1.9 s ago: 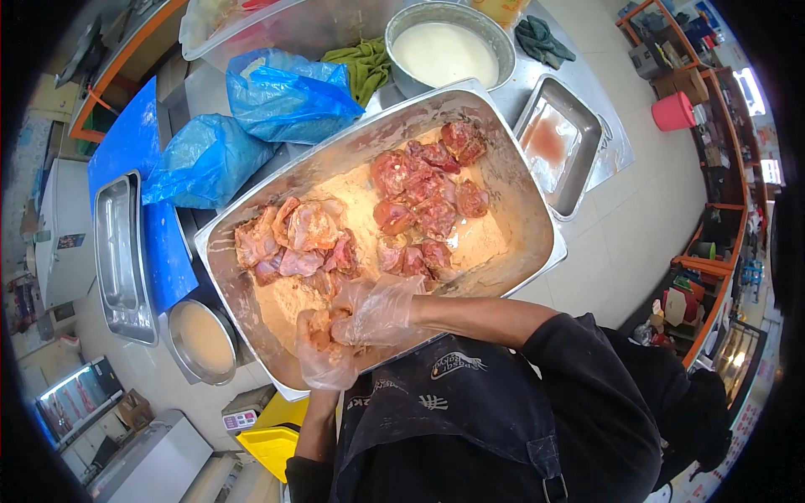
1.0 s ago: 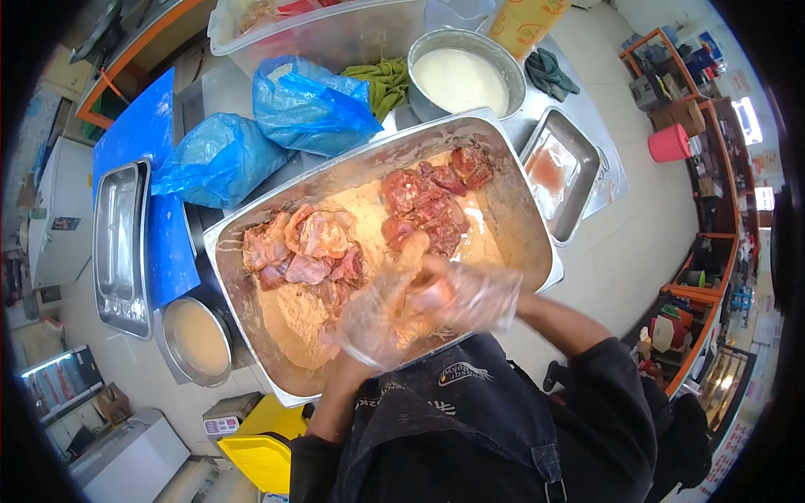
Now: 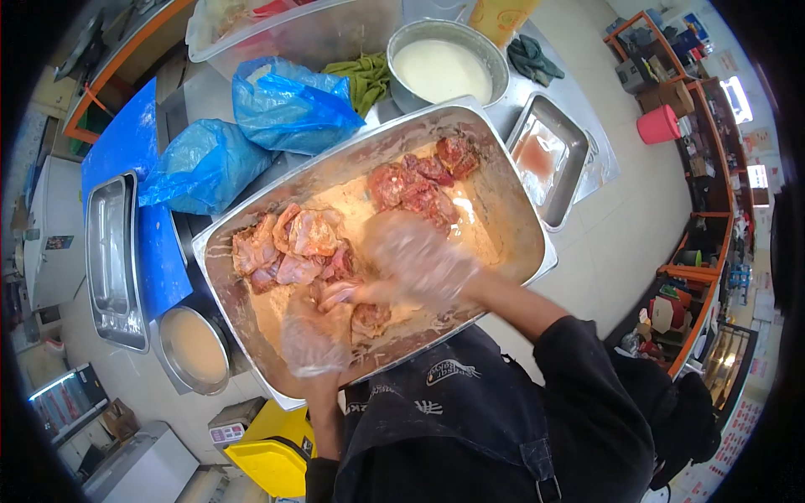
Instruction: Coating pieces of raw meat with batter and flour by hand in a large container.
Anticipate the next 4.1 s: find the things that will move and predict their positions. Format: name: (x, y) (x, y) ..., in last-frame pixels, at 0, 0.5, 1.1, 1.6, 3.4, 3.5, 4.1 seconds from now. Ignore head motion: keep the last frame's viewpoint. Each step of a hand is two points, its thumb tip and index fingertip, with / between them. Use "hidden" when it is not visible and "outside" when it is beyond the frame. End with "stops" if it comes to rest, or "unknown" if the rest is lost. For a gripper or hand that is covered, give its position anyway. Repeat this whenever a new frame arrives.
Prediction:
pile of raw chicken pieces: (358, 239) (376, 249) (369, 252) (368, 264) stops
left hand: (352, 319)/(313, 294) (397, 222)/(379, 183) (365, 203)/(343, 200) (342, 281)/(335, 262) (324, 255)/(294, 239) (323, 253)/(293, 237) (336, 292)/(310, 271)
right hand: (376, 276)/(375, 246) (454, 223)/(446, 215) (432, 171)/(438, 157) (404, 227)/(409, 217) (336, 352)/(330, 316) (336, 358)/(327, 329) (345, 254)/(339, 222)

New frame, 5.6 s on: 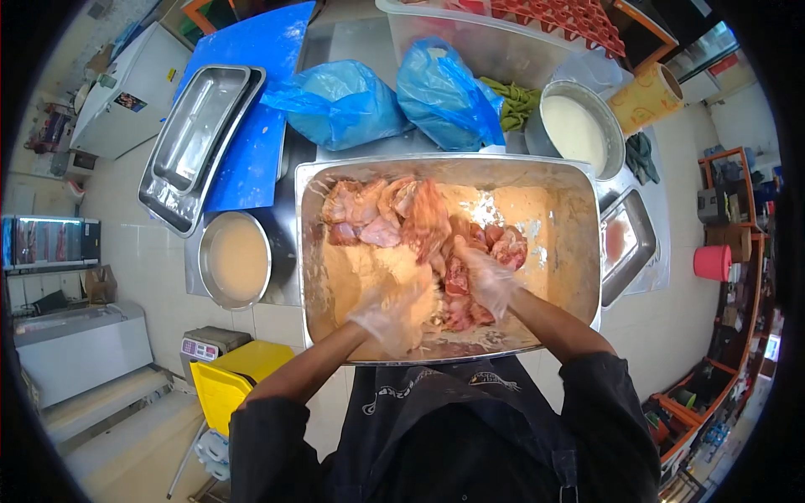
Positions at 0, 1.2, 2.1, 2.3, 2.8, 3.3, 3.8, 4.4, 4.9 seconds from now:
pile of raw chicken pieces: (434, 245) (472, 260) (432, 252) (434, 266) (457, 258) (464, 244) (445, 255) (467, 254) (472, 249)
left hand: (408, 312)/(410, 279) (373, 250)/(350, 236) (497, 313)/(492, 281) (400, 273)/(416, 270) (386, 274)/(364, 273) (451, 286)/(448, 281) (371, 252)/(356, 237) (337, 273)/(321, 252) (429, 237)/(430, 236)
right hand: (460, 256)/(455, 244) (527, 221)/(542, 227) (377, 203)/(377, 197) (387, 212)/(397, 207) (534, 271)/(547, 268) (463, 247)/(448, 236) (403, 195)/(426, 200) (500, 260)/(496, 232) (483, 210)/(475, 212)

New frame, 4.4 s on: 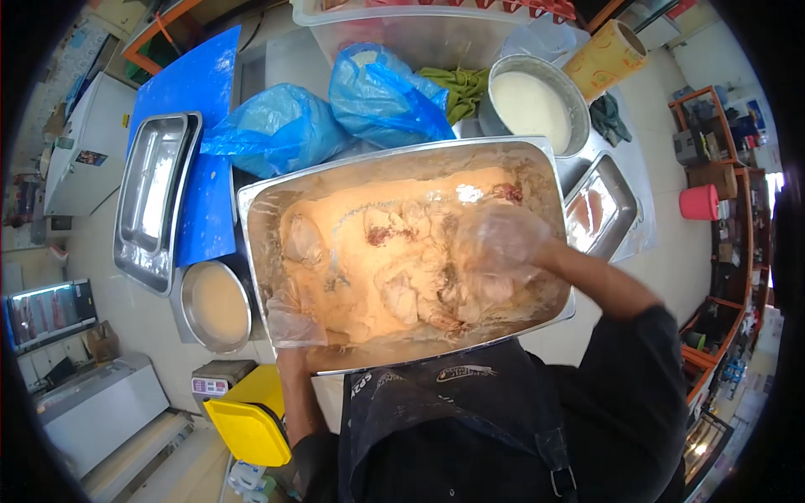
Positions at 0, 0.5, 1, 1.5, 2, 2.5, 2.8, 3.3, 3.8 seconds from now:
pile of raw chicken pieces: (434, 270) (437, 257) (411, 258) (400, 251) (394, 231) (380, 271) (394, 281) (398, 273) (396, 263)
left hand: (317, 302)/(298, 283) (399, 248)/(402, 244) (352, 290)/(344, 267) (379, 301)/(402, 276) (352, 233)/(345, 223) (301, 233)/(311, 225) (323, 212)/(344, 206) (349, 258)/(347, 247) (314, 219)/(301, 211)
right hand: (474, 261)/(464, 233) (448, 212)/(442, 211) (490, 254)/(483, 244) (438, 254)/(439, 251) (392, 237)/(384, 230) (410, 189)/(437, 201) (397, 228)/(383, 226) (420, 229)/(414, 233) (441, 188)/(444, 210)

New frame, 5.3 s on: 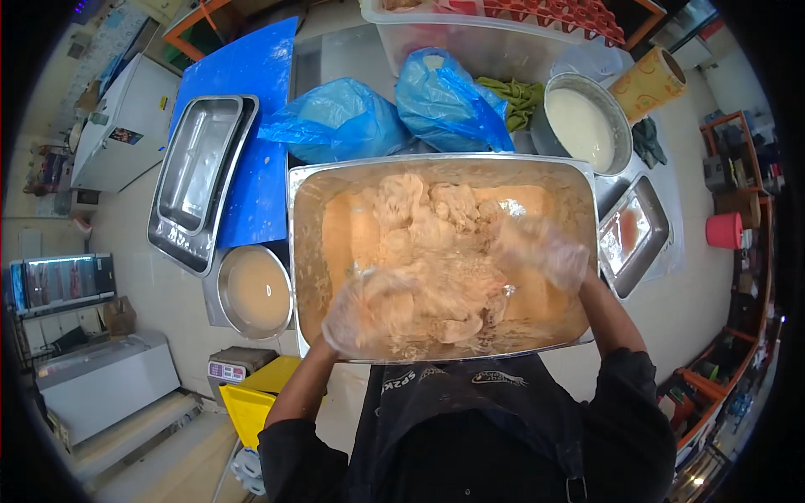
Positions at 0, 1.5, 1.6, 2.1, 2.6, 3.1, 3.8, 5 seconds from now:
pile of raw chicken pieces: (430, 258) (417, 261) (409, 255) (428, 253) (447, 268) (446, 261) (446, 250) (442, 261)
left hand: (401, 288)/(402, 265) (382, 262)/(377, 239) (375, 253)/(366, 230) (404, 198)/(396, 181) (392, 288)/(391, 261) (408, 240)/(398, 222) (422, 210)/(413, 187) (356, 255)/(347, 246)
right hand: (517, 225)/(491, 215) (445, 290)/(426, 269) (455, 289)/(442, 261) (454, 191)/(437, 186) (486, 289)/(486, 285) (492, 258)/(478, 237) (485, 230)/(473, 222) (494, 221)/(478, 198)

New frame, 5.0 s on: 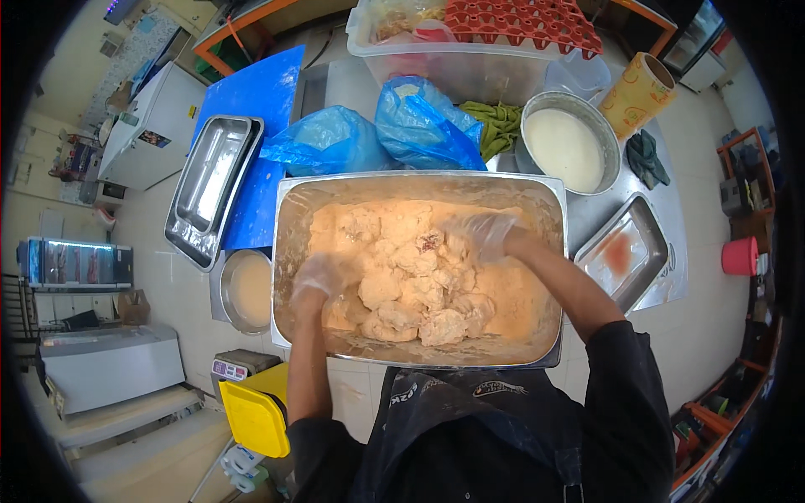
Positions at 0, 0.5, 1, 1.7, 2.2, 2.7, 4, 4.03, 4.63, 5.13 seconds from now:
pile of raw chicken pieces: (418, 279) (391, 287) (391, 281) (377, 290) (381, 278) (393, 285) stops
handful of floured chicken: hidden hidden hidden hidden hidden hidden (337, 300) (338, 299) (308, 295) (244, 296)
handful of floured chicken: hidden hidden hidden hidden hidden hidden (414, 230) (413, 236) (439, 236) (242, 294)
left hand: (341, 271)/(334, 263) (340, 312)/(341, 308) (351, 317)/(354, 315) (350, 309)/(350, 305) (314, 295)/(311, 291) (357, 245)/(358, 237) (329, 312)/(327, 302) (329, 314)/(327, 302) (315, 300)/(315, 275) (255, 294)/(245, 276)
right hand: (466, 241)/(451, 219) (446, 221)/(454, 220) (415, 223)/(427, 213) (395, 228)/(396, 218) (370, 252)/(367, 244) (447, 247)/(436, 231) (406, 223)/(411, 220) (403, 222)/(407, 219) (436, 255)/(430, 237) (248, 299)/(237, 287)

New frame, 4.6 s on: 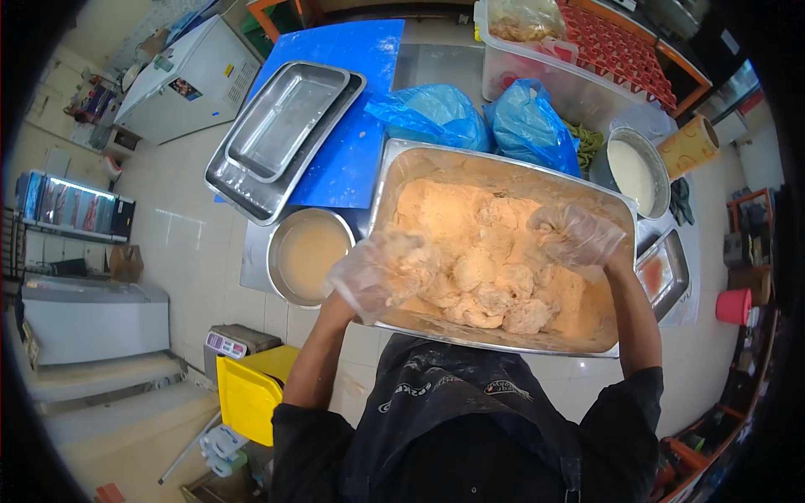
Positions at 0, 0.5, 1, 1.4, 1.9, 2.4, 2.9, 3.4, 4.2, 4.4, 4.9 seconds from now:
handful of floured chicken: (405, 264) (305, 255) (305, 255) (315, 255) (325, 252) (326, 248) (302, 258) (264, 229) (289, 250) (325, 219) (423, 198)
handful of floured chicken: (548, 229) (335, 247) (347, 246) (341, 242) (344, 237) (341, 233) (323, 242) (290, 219) (305, 256) (348, 237) (467, 207)
left hand: (412, 271)/(419, 244) (312, 258)/(305, 234) (313, 261)/(302, 233) (311, 267)/(314, 253) (327, 266)/(320, 253) (319, 254)/(321, 250) (294, 260)/(289, 252) (241, 249)/(234, 229) (275, 268)/(275, 241) (293, 257)/(294, 219) (436, 251)/(436, 252)
right hand: (543, 245)/(539, 229) (334, 257)/(320, 240) (348, 266)/(342, 260) (356, 255)/(351, 249) (362, 260)/(360, 255) (346, 254)/(347, 246) (305, 249)/(310, 237) (253, 214)/(256, 213) (284, 252)/(281, 250) (320, 219)/(316, 204) (493, 253)/(489, 235)

